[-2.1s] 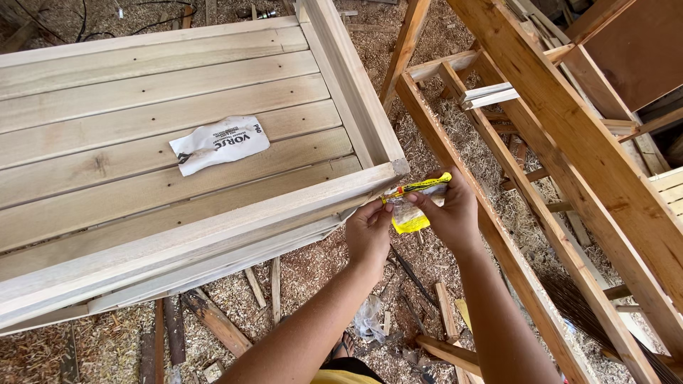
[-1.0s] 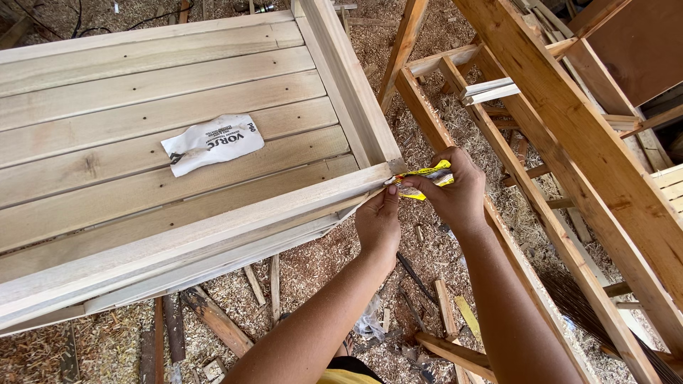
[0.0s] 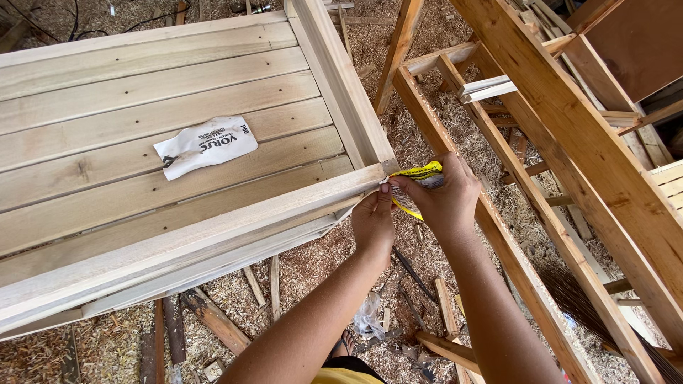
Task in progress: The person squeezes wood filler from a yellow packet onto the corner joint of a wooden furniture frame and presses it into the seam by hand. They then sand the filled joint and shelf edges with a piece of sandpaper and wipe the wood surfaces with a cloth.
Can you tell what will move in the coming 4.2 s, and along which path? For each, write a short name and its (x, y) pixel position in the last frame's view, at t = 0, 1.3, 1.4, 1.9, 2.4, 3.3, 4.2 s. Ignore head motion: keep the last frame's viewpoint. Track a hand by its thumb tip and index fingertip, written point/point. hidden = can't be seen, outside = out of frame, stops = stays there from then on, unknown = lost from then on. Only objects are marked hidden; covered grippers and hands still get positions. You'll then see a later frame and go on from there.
yellow wood filler packet: (416, 185) (413, 210) (413, 210) (414, 221) (398, 216) (396, 225) (404, 216)
left hand: (385, 188)/(399, 195) (385, 187)/(399, 189) (384, 187)/(399, 191) (394, 207)/(400, 219) (389, 204)/(385, 215) (387, 197)/(390, 204) (389, 190)/(392, 191)
right hand: (395, 179)/(430, 171) (406, 188)/(430, 195) (406, 189)/(429, 196) (436, 187)/(435, 191) (395, 217)/(396, 209) (394, 200)/(394, 198) (398, 184)/(404, 174)

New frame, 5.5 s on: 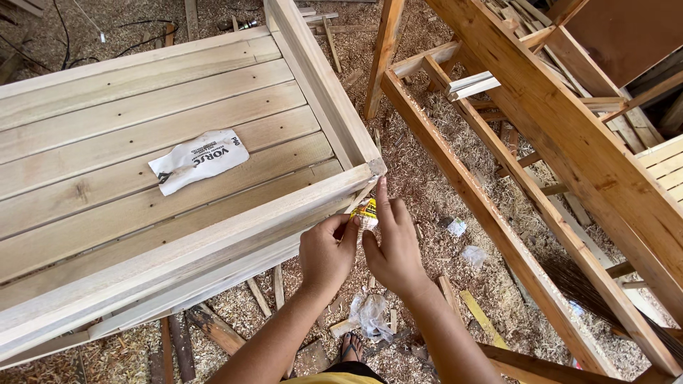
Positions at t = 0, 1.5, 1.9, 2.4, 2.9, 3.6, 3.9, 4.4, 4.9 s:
yellow wood filler packet: (365, 217) (355, 209) (355, 207) (353, 206) (354, 207) (359, 206) (358, 206) (356, 207) (353, 208)
left hand: (356, 220)/(356, 224) (348, 216)/(348, 219) stops

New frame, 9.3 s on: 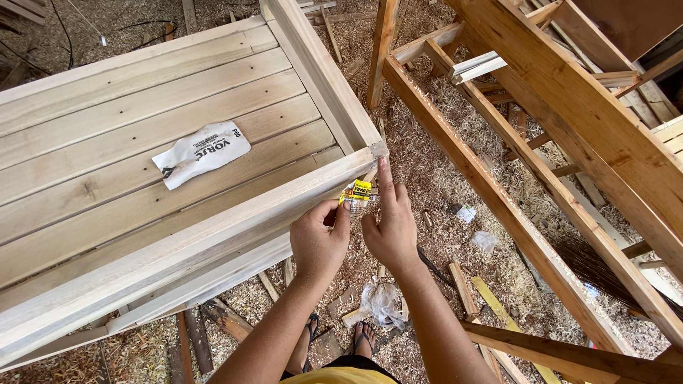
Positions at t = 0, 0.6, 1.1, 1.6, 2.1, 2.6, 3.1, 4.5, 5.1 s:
right hand: (374, 215)/(389, 159) (373, 217)/(385, 162) (371, 225)/(378, 171) (373, 223)/(377, 171) (374, 225)/(380, 172) (373, 223)/(380, 171) (372, 227)/(376, 172) (374, 231)/(370, 177) (380, 214)/(385, 162)

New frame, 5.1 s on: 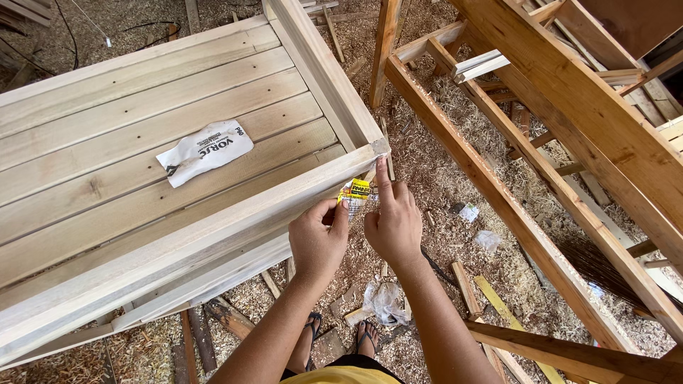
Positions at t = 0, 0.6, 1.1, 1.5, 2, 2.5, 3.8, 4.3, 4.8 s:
yellow wood filler packet: (356, 198) (356, 197) (355, 197) (357, 197) (361, 196) (365, 196) (363, 193) (368, 196) (377, 193)
left hand: (346, 205)/(346, 209) (346, 204)/(347, 208) (345, 204)/(346, 205) (346, 204)/(347, 205) (351, 203)/(352, 208) (357, 201)/(357, 206) (353, 199)/(354, 202) (361, 202)/(361, 209) (368, 197)/(366, 205)
right hand: (382, 213)/(386, 161) (384, 210)/(385, 160) (380, 220)/(378, 169) (391, 208)/(389, 162) (402, 190)/(382, 150) (406, 181)/(385, 147) (402, 156)/(386, 158) (411, 156)/(393, 144) (410, 145)/(396, 125)

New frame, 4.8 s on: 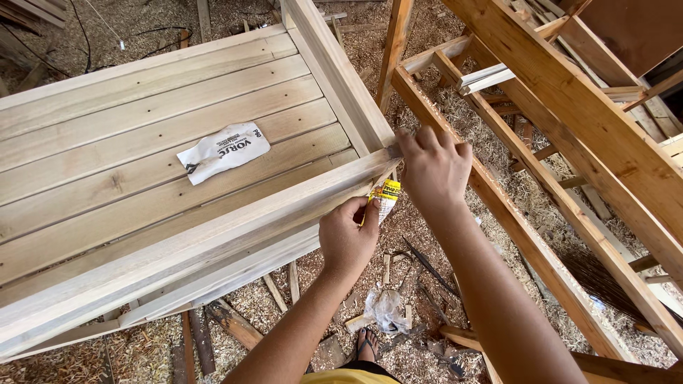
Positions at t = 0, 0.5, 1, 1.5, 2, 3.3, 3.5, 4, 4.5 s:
yellow wood filler packet: (384, 198) (395, 209) (391, 216) (395, 218) (407, 215) (420, 212) (420, 212) (420, 214) (420, 219)
left hand: (376, 202)/(374, 210) (383, 206)/(381, 209) (379, 195)/(380, 204) (379, 188)/(381, 193) (382, 197)/(381, 194) (387, 185)/(399, 188) (388, 183)/(400, 186) (387, 183)/(401, 186) (388, 189)/(403, 187)
right hand: (418, 152)/(405, 133) (438, 175)/(420, 177) (390, 198)/(389, 192) (391, 190)/(392, 184) (401, 195)/(401, 189) (398, 171)/(410, 164) (397, 170)/(412, 165) (394, 170)/(412, 168) (402, 170)/(417, 178)

